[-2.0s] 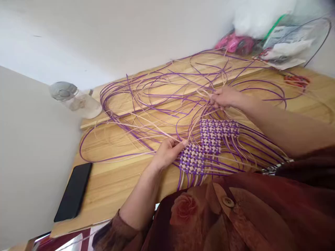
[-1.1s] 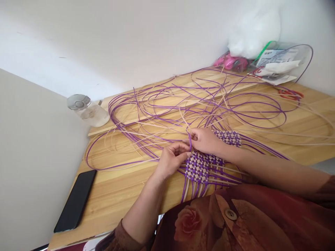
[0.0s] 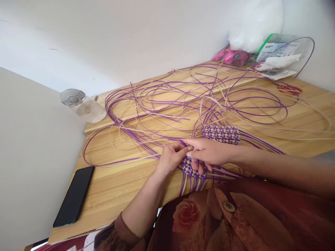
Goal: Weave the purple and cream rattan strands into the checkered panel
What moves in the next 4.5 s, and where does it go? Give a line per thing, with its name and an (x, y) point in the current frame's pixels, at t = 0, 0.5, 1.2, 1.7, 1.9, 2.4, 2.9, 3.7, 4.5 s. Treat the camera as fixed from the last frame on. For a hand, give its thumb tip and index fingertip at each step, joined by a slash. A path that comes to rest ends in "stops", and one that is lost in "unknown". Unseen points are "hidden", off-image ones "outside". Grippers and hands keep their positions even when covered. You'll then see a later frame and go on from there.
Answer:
purple and cream woven rattan panel with loose strands: (209, 148) (208, 155) (207, 154) (205, 152) (205, 154) (208, 151) (210, 151) (206, 150) (205, 155)
left hand: (192, 148)/(187, 155) (194, 148)/(186, 154) (193, 152)/(189, 155) (193, 150)/(188, 142) (193, 150)/(188, 147) (191, 149)/(189, 151) (192, 147)/(188, 153) stops
right hand: (186, 157)/(178, 147) (188, 140)/(184, 142) (186, 147)/(189, 150) (194, 137)/(197, 140) (194, 146)/(200, 150) (194, 151)/(199, 156) (197, 155)/(204, 158) (205, 157)/(203, 159) (194, 146)/(193, 145)

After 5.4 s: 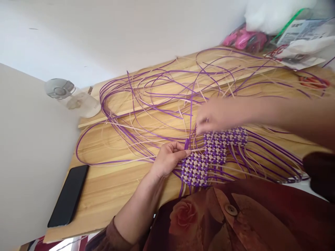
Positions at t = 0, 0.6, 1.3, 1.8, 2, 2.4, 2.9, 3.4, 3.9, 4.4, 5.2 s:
purple and cream woven rattan panel with loose strands: (211, 153) (211, 160) (208, 158) (209, 156) (209, 157) (210, 158) (208, 160) (207, 162) (210, 157) (210, 154) (210, 151)
left hand: (193, 151)/(184, 153) (193, 152)/(185, 153) (194, 154)/(186, 156) (193, 153)/(187, 155) (195, 154)/(188, 154) (196, 154)/(189, 155) (193, 154)/(188, 146) (191, 150)/(185, 154) (190, 148)/(183, 152) (190, 147)/(184, 151) (186, 144)/(181, 151)
right hand: (196, 145)/(201, 142) (191, 148)/(195, 147) (181, 148)/(185, 148) unknown

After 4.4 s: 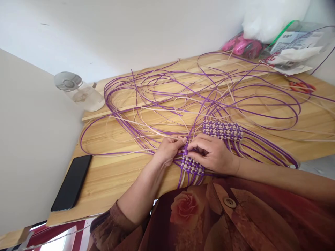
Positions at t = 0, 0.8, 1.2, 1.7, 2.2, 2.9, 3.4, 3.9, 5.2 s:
left hand: (190, 138)/(184, 144) (187, 136)/(182, 144) (189, 138)/(186, 143) (187, 137)/(182, 143) (190, 139)/(185, 144) (190, 138)/(186, 144) (193, 141)/(186, 146) (190, 137)/(188, 143) outside
right hand: (189, 152)/(188, 150) (194, 163)/(198, 165) (194, 159)/(198, 161) (196, 163)/(197, 162) (196, 161)/(198, 164) (197, 155)/(196, 160) (203, 102)/(207, 102) (190, 138)/(190, 139) (197, 134)/(193, 136)

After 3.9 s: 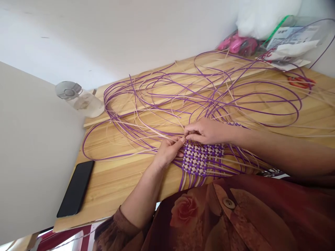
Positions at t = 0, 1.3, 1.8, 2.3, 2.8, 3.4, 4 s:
purple and cream woven rattan panel with loose strands: (207, 149) (212, 145) (209, 144) (217, 142) (209, 146) (207, 145) (210, 146)
left hand: (188, 139)/(187, 145) outside unknown
right hand: (189, 140)/(189, 141) (196, 135)/(192, 137) (195, 135)/(191, 137) (196, 135)/(192, 137) (197, 134)/(192, 137) (196, 134)/(191, 136) (199, 129)/(192, 127)

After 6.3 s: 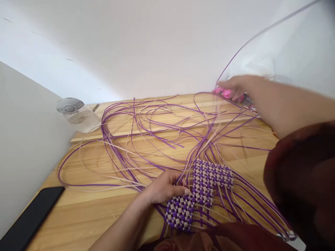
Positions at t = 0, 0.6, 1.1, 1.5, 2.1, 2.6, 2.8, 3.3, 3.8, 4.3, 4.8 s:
left hand: (191, 193)/(190, 193) (195, 202)/(194, 194) (192, 197)/(192, 191) (190, 196)/(187, 193) (189, 219)/(184, 211) (189, 184)/(184, 199) (191, 196)/(183, 202) (192, 194)/(187, 193) (193, 197)/(185, 194) (194, 195)/(190, 189) (194, 194)/(190, 190)
right hand: (218, 82)/(227, 89) (205, 186)/(200, 185) (195, 190)/(193, 186) (192, 184)/(195, 188) (196, 187)/(199, 189) (199, 188)/(202, 190) (197, 186)/(201, 190) (194, 179)/(198, 182) (197, 183)/(189, 178) (205, 173)/(198, 169) (194, 200)/(184, 178)

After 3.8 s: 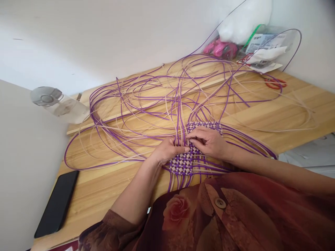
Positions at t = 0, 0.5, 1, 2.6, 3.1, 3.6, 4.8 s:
left hand: (191, 151)/(185, 152) (192, 149)/(188, 147) (192, 148)/(189, 147) (193, 150)/(190, 148) (192, 148)/(188, 147) (190, 148)/(188, 148) (190, 141)/(185, 145)
right hand: (194, 141)/(186, 138) (199, 129)/(192, 127) (193, 154)/(182, 140) (184, 147)/(187, 146) unknown

